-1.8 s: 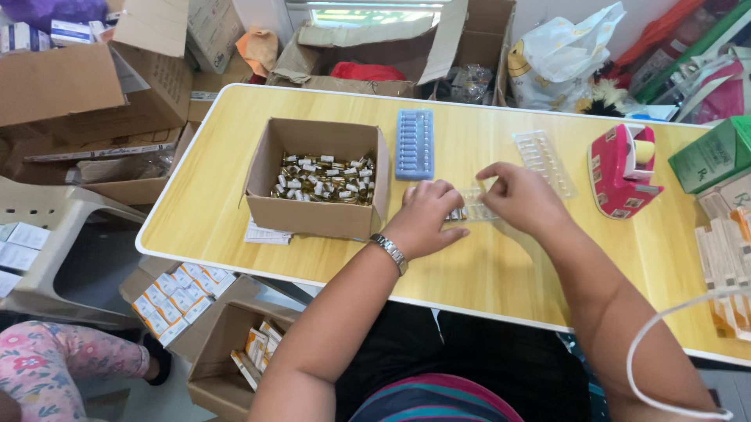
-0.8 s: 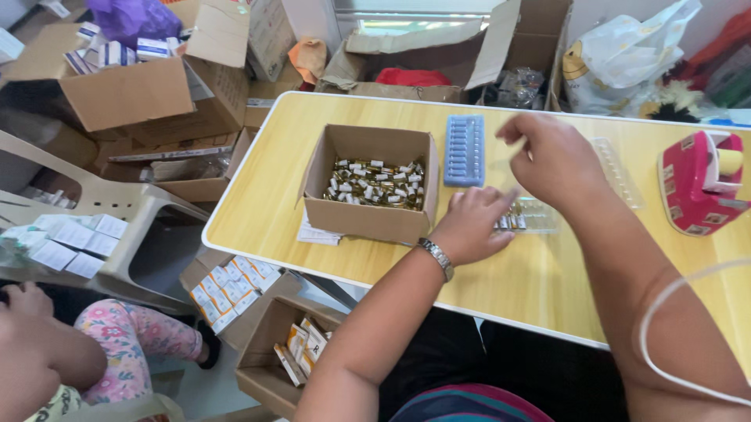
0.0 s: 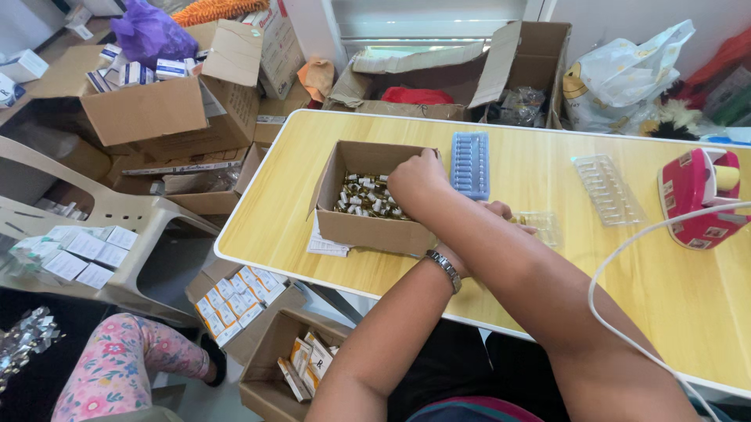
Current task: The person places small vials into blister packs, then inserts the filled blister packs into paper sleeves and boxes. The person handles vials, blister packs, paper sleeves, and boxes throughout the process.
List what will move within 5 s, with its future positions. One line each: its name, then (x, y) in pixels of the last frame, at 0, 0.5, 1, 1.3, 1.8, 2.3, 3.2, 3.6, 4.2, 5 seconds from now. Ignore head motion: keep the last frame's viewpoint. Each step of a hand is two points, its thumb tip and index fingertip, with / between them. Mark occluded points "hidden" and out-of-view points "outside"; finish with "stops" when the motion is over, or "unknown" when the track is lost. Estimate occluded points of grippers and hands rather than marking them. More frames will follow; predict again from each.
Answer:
clear blister tray with amber vials: (532, 227) (544, 225) (586, 228) (590, 224) (603, 222) (589, 223) (584, 222) (582, 218) (562, 218) (501, 226)
small amber vials with white labels: hidden (475, 161) (536, 227) (535, 228) (543, 228) (536, 230) (537, 225) (535, 221) (536, 215) hidden
left hand: (511, 247)/(532, 228) (520, 252)/(529, 229) (524, 245)/(529, 217) (519, 244)/(534, 217) (530, 253)/(541, 230) (525, 258)/(542, 231) (530, 264)/(533, 234) (530, 267)/(535, 231) (533, 267)/(538, 220) (537, 265)/(537, 224)
right hand: (410, 193)/(410, 193) (473, 167)/(481, 160) (536, 232)/(546, 232) (533, 229)/(545, 228) (546, 214)/(551, 211) (539, 235)/(544, 232) (536, 240)/(534, 223) (535, 231)/(534, 220) (545, 213)/(540, 206) (388, 208)/(385, 199)

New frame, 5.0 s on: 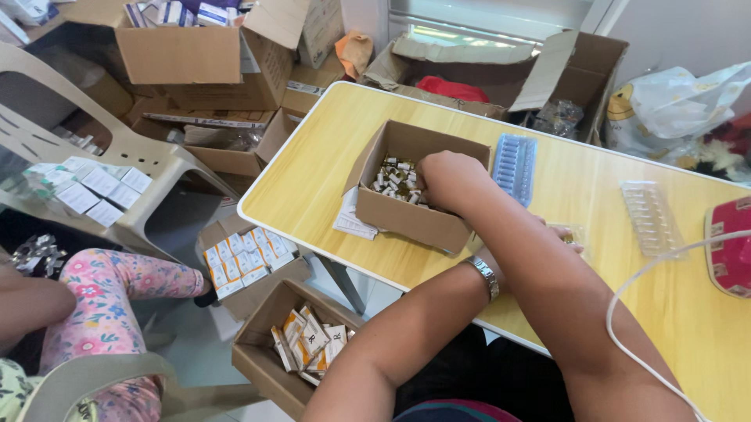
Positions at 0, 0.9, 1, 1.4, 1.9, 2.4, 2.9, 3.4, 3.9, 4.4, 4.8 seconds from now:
clear blister tray with amber vials: (567, 238) (586, 247) (593, 249) (582, 251) (576, 249) (572, 244) (561, 251) stops
left hand: (572, 284)/(580, 243) (570, 290)/(578, 253) (571, 292)/(581, 256) (572, 269)/(579, 256) (568, 274)/(579, 243) (565, 277)/(567, 232) (553, 289)/(580, 270) (337, 180)/(332, 169) (361, 191)/(346, 182) (352, 185)/(343, 193) (337, 177)/(332, 185)
right hand: (430, 199)/(427, 188) (603, 242)/(596, 240) (596, 245)/(591, 241) (589, 248)/(584, 230) (588, 252)/(593, 229) (568, 258)/(572, 224) (553, 264)/(554, 224) (511, 226)/(523, 193) (448, 236)/(447, 195) stops

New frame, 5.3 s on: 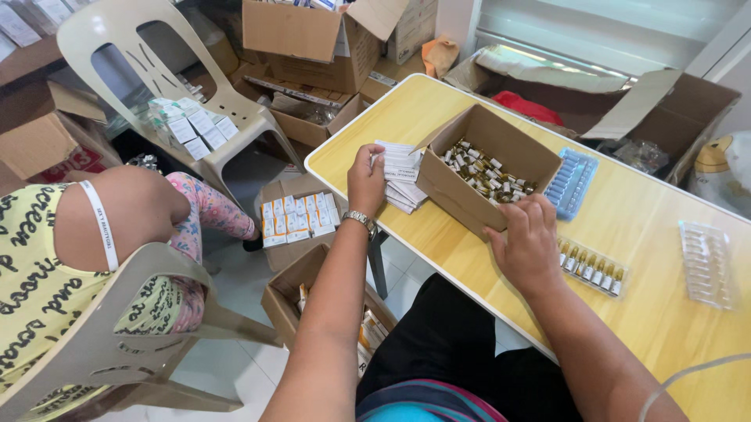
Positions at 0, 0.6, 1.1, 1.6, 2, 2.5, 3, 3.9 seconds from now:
clear blister tray with amber vials: (589, 266) (589, 266) (589, 266) (589, 266) (589, 266) (593, 266) (672, 269) (716, 243)
folded white printed paper sleeve: (399, 162) (404, 131) (668, 239) (706, 252) (649, 233) (631, 203) (642, 234) (637, 232)
left hand: (382, 158)/(382, 153) (405, 148)/(385, 128) (655, 250)/(670, 211) (658, 272)/(662, 222) (638, 260)/(659, 200) (606, 211)/(618, 180) (612, 244)/(650, 212) (630, 231)/(632, 199)
right hand: (489, 232)/(503, 206) (494, 237)/(519, 189) (678, 227)/(690, 208) (704, 251)/(702, 244) (679, 239)/(662, 247) (601, 293)/(604, 245) (674, 298)/(696, 255) (680, 248)/outside

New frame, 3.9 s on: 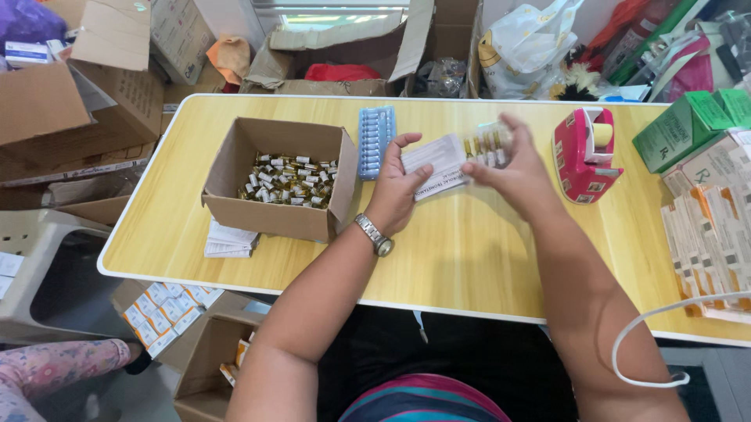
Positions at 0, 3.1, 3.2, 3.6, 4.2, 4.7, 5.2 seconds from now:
clear blister tray with amber vials: (483, 149) hidden hidden (496, 165) (586, 131) (573, 134) (594, 134)
folded white printed paper sleeve: (434, 165) hidden (421, 189) (452, 187) (538, 136) (512, 138) (528, 135)
white and orange medicine box: hidden (212, 349) (159, 334) (312, 311) (483, 197) (463, 175) (454, 175)
left hand: (430, 167)/(419, 138) (217, 361)/(187, 374) (160, 346)/(135, 361) (319, 340)/(276, 269) (475, 226)/(497, 169) (477, 201)/(467, 132) (478, 202)/(465, 144)

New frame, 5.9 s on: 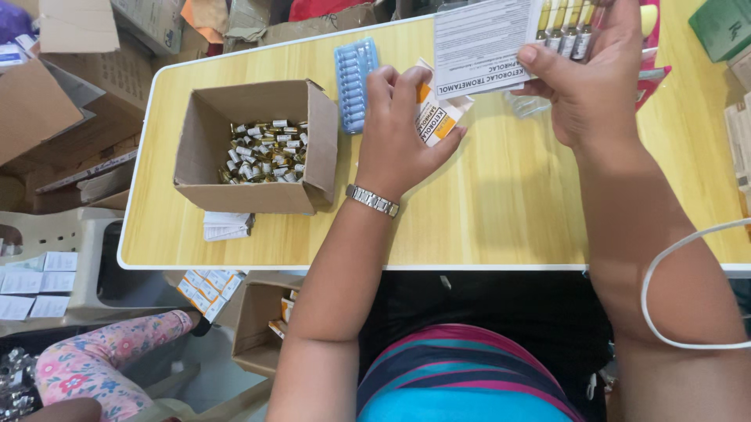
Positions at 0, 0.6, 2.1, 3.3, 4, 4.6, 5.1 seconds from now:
white and orange medicine box: (432, 115) (438, 120) (429, 110) (443, 117) (440, 117) (450, 119) (479, 118)
left hand: (459, 130)/(423, 71) (456, 140)/(432, 72) (474, 127)/(394, 68) (483, 144)/(431, 85) (484, 143)/(434, 89) (491, 151)/(449, 94) (499, 137)/(461, 82)
right hand: (524, 43)/outside (528, 49)/outside (453, 117)/(459, 64) (478, 109)/(472, 97) (463, 117)/(474, 111) (471, 123)/(482, 122) unknown

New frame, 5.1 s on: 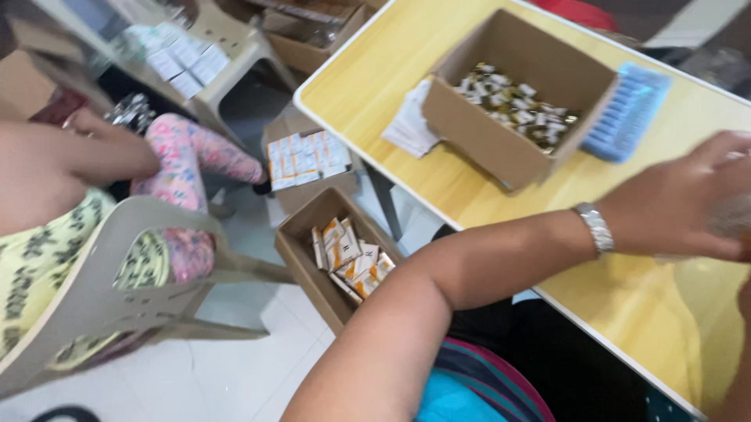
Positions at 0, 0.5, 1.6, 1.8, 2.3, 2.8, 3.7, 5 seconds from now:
left hand: (734, 250)/(746, 177) (734, 240)/(725, 211) (750, 261)/outside outside (742, 236)/outside (747, 188)/outside outside (734, 232)/(694, 221)

